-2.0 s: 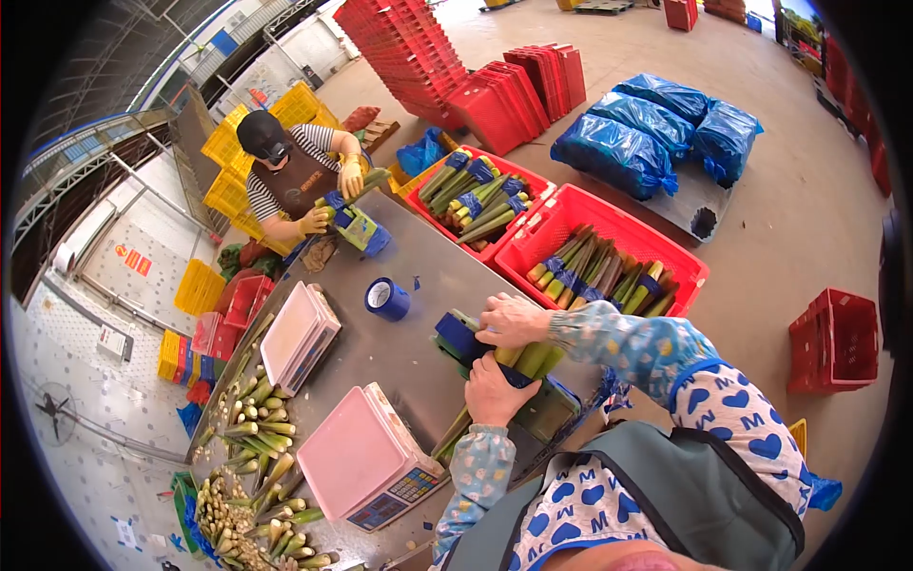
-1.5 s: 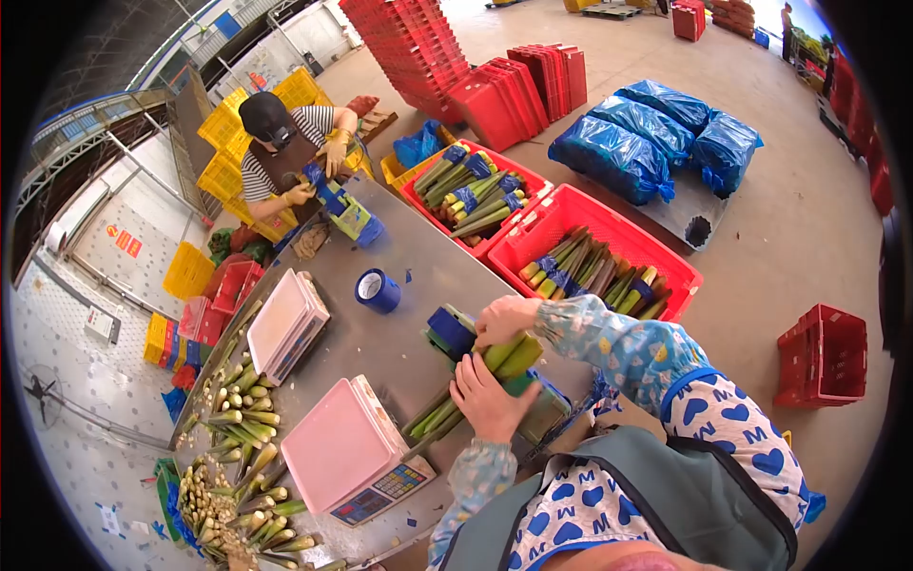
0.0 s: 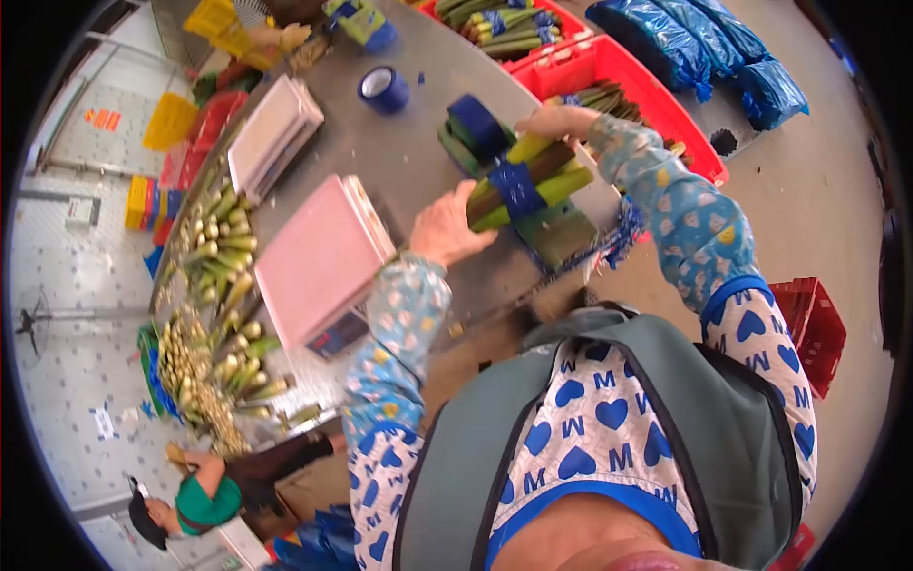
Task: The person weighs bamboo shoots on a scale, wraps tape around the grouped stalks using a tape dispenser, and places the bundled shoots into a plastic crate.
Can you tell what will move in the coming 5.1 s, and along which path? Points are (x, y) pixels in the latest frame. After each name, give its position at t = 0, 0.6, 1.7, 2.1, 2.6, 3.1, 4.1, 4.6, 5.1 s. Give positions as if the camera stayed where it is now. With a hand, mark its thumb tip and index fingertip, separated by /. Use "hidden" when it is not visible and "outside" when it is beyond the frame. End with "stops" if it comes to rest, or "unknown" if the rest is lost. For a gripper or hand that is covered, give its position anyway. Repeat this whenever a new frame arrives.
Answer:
taped bundle of bamboo shoots: (511, 193) (591, 300) (601, 301) (612, 268) (635, 262) (654, 258) (653, 173) hidden hidden
left hand: (494, 232)/(475, 186) (582, 346)/(561, 299) (562, 319)/(571, 283) (580, 299)/(581, 255) (612, 301)/(608, 255) (646, 260)/(646, 238) (621, 311)/(606, 285) (532, 355)/(515, 333) (273, 406)/(259, 414)
right hand: (513, 126)/(530, 136) (622, 232)/(614, 230) (648, 300)/(611, 243) (660, 278)/(645, 259) (680, 254)/(677, 244) (676, 286)/(665, 221) (652, 168)/(653, 170) (723, 147)/(715, 136) (270, 340)/(269, 334)

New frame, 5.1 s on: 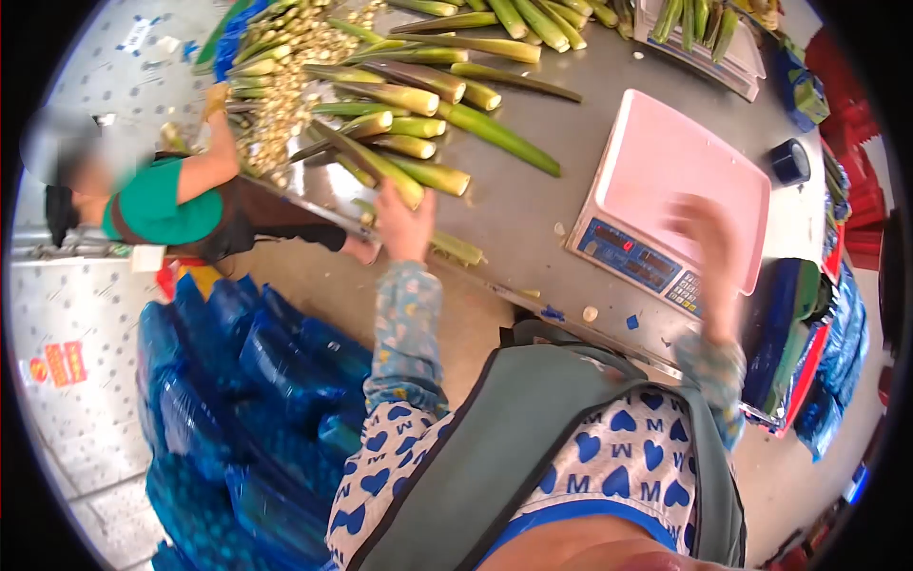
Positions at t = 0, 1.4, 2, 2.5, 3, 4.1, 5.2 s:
bunch of green and brown bamboo shoots: hidden (463, 199) (683, 159) (675, 169) stops
long olive-yellow bamboo shoot: hidden (460, 217) (665, 170) (662, 176) (662, 176) (678, 180) (503, 192)
left hand: (436, 196)/(396, 181) (468, 218)/(437, 190) (660, 144)/(647, 134) (576, 172)/(570, 160) (522, 195)/(523, 188) (538, 215)/(538, 205) (368, 160)/(339, 170)
right hand: (695, 229)/(688, 216) (499, 238)/(498, 200) (687, 195)/(718, 174) (716, 218)/(732, 198) (714, 232)/(727, 217) (695, 234)/(683, 224) (536, 247)/(542, 220)

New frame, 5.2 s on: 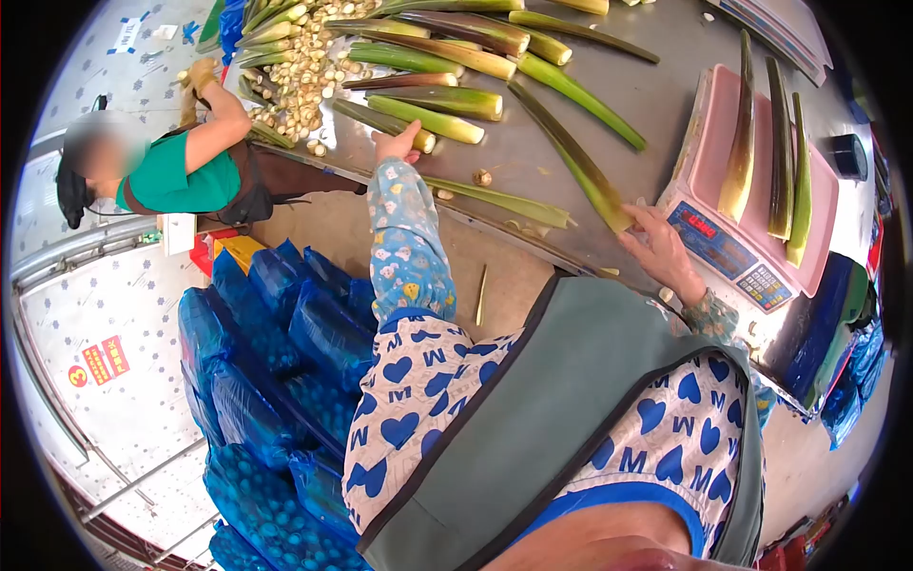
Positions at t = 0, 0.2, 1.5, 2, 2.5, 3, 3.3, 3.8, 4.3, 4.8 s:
bunch of green and brown bamboo shoots: (773, 164) (773, 164) (773, 164) (773, 164) (749, 146) (752, 138) (749, 128) (582, 170) (602, 243) (590, 201)
long olive-yellow bamboo shoot: (579, 163) (636, 186) stops
short green bamboo shoot: (385, 124) (397, 128) (743, 156) (743, 156) (726, 130) hidden hidden hidden hidden hidden
left hand: (420, 122)/(385, 134) (418, 128)/(413, 132) (705, 142)/(680, 121) (734, 133)/(708, 96) (756, 130)/(722, 83) (750, 102)/(751, 106) (765, 118)/(757, 117) (613, 242)/(604, 177) (645, 265)/(619, 186) (622, 197)/(612, 156)
right hand: (622, 235)/(628, 204) (629, 244)/(631, 219) (644, 280)/(647, 257) (742, 272)/(741, 251) (787, 160)/(782, 159) (782, 157)/(773, 133) (745, 188)/(797, 169) (594, 273)/(650, 192) (592, 271)/(627, 205) (590, 266)/(625, 194)

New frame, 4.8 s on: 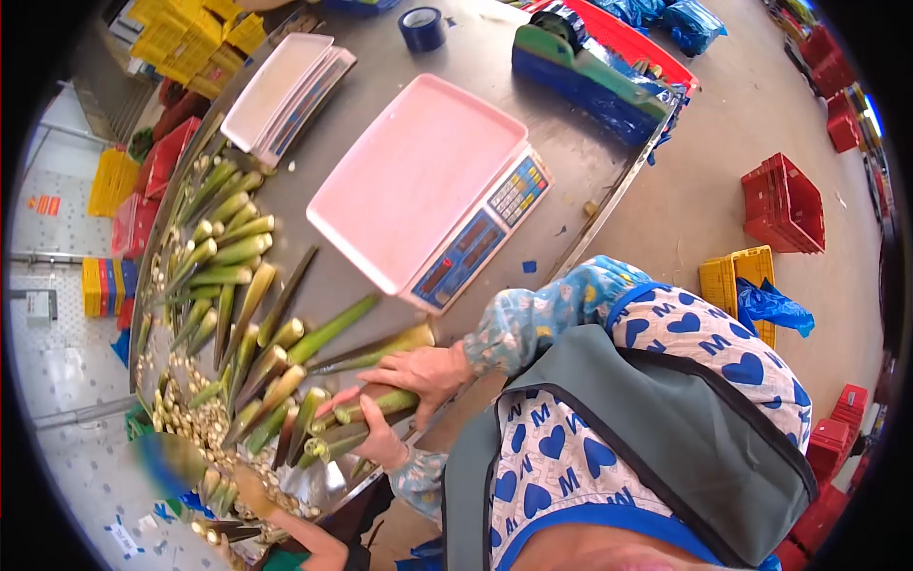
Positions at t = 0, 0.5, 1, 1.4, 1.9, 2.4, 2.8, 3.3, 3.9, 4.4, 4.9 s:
bunch of green and brown bamboo shoots: (364, 417) (486, 254) (576, 48) (584, 75) (579, 65) (600, 89) (598, 73) (595, 72) (596, 68) (609, 75) (602, 76)
left hand: (360, 399)/(328, 399) (397, 338)/(382, 289) (539, 52)/(530, 57) (542, 84)/(533, 93) (595, 80)/(571, 40) (629, 95)/(597, 67) (628, 82)/(587, 62) (628, 81)/(582, 47) (624, 75)/(577, 68) (632, 83)/(590, 62) (621, 85)/(594, 44)
right hand: (423, 422)/(371, 380) (663, 85)/(650, 67) (650, 97)/(637, 87) (608, 56)/(595, 44) (583, 39)/(584, 40) (591, 63)/(585, 62) (592, 57)/(588, 59) (574, 45)/(575, 54) (581, 44)/(577, 51) (588, 50)/(586, 58) (583, 44)/(585, 53)

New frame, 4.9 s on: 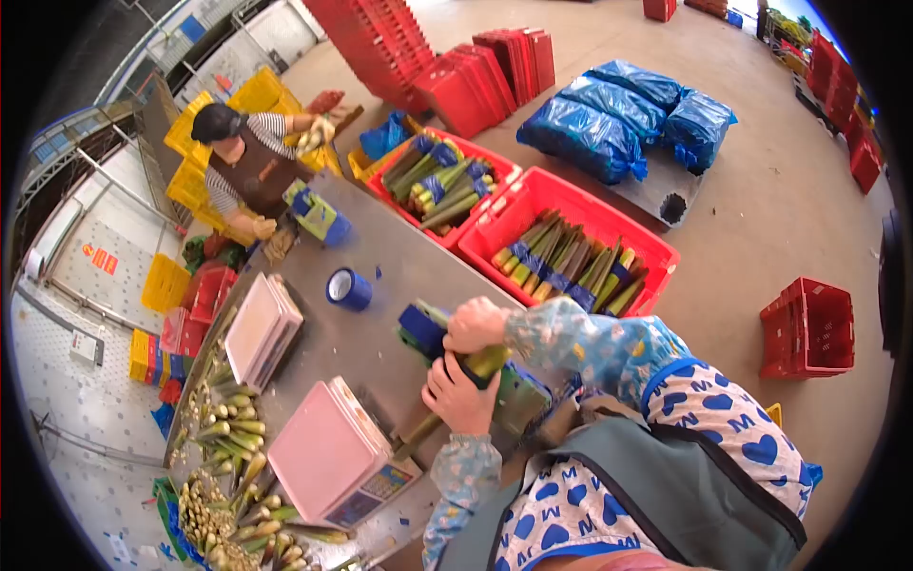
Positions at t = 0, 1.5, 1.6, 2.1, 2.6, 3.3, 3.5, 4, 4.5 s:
bunch of green and brown bamboo shoots: (464, 378) (457, 381) (455, 381) (508, 424) (543, 449) (557, 456) (567, 446) (594, 385) (545, 220)
left hand: (497, 373)/(447, 351) (475, 409)/(438, 378) (461, 417)/(431, 386) (499, 468)/(474, 435) (541, 485)/(515, 454) (547, 485)/(530, 456) (555, 479)/(542, 441) (611, 387)/(609, 357) (576, 403)/(569, 381)
right hand: (449, 340)/(465, 337) (463, 329)/(460, 328) (463, 328)/(459, 327) (508, 371)/(534, 384) (552, 400)/(566, 401) (588, 434)/(552, 406) (607, 428)/(576, 428) (625, 390)/(615, 338) (568, 230)/(544, 195)

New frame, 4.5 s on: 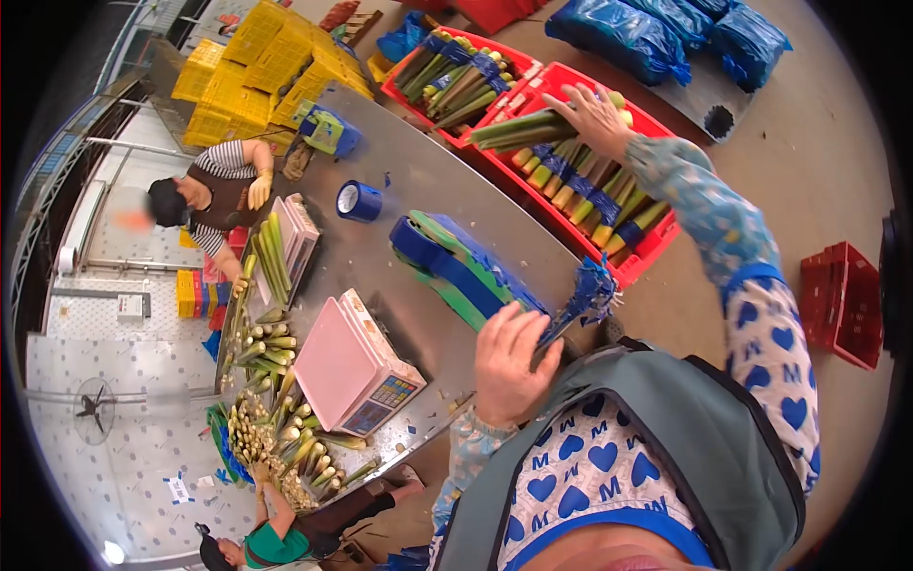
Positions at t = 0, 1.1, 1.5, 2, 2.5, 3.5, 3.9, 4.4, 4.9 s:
long olive-yellow bamboo shoot: (342, 438) (342, 438) (342, 438) (342, 438) (342, 438) (335, 437) (334, 458) (327, 461) (319, 450)
brown-tipped bamboo shoot: hidden hidden hidden hidden hidden (286, 443) (286, 442) (296, 447) (317, 453)
left hand: (553, 343)/(544, 319) (425, 458)/(418, 446) (399, 479)/(394, 471) (373, 482)/(370, 478) (341, 475)/(336, 471) (309, 437)/(296, 415) (313, 445)/(298, 423) (321, 450)/(306, 430) (329, 460)/(327, 443)
right hand: (578, 135)/(546, 96) (452, 325)/(447, 310) (338, 409)/(332, 398) (359, 485)/(358, 479) (349, 448)/(319, 424) (354, 448)/(340, 433) (351, 469)/(341, 451) (349, 473)/(335, 456) (344, 460)/(326, 443)

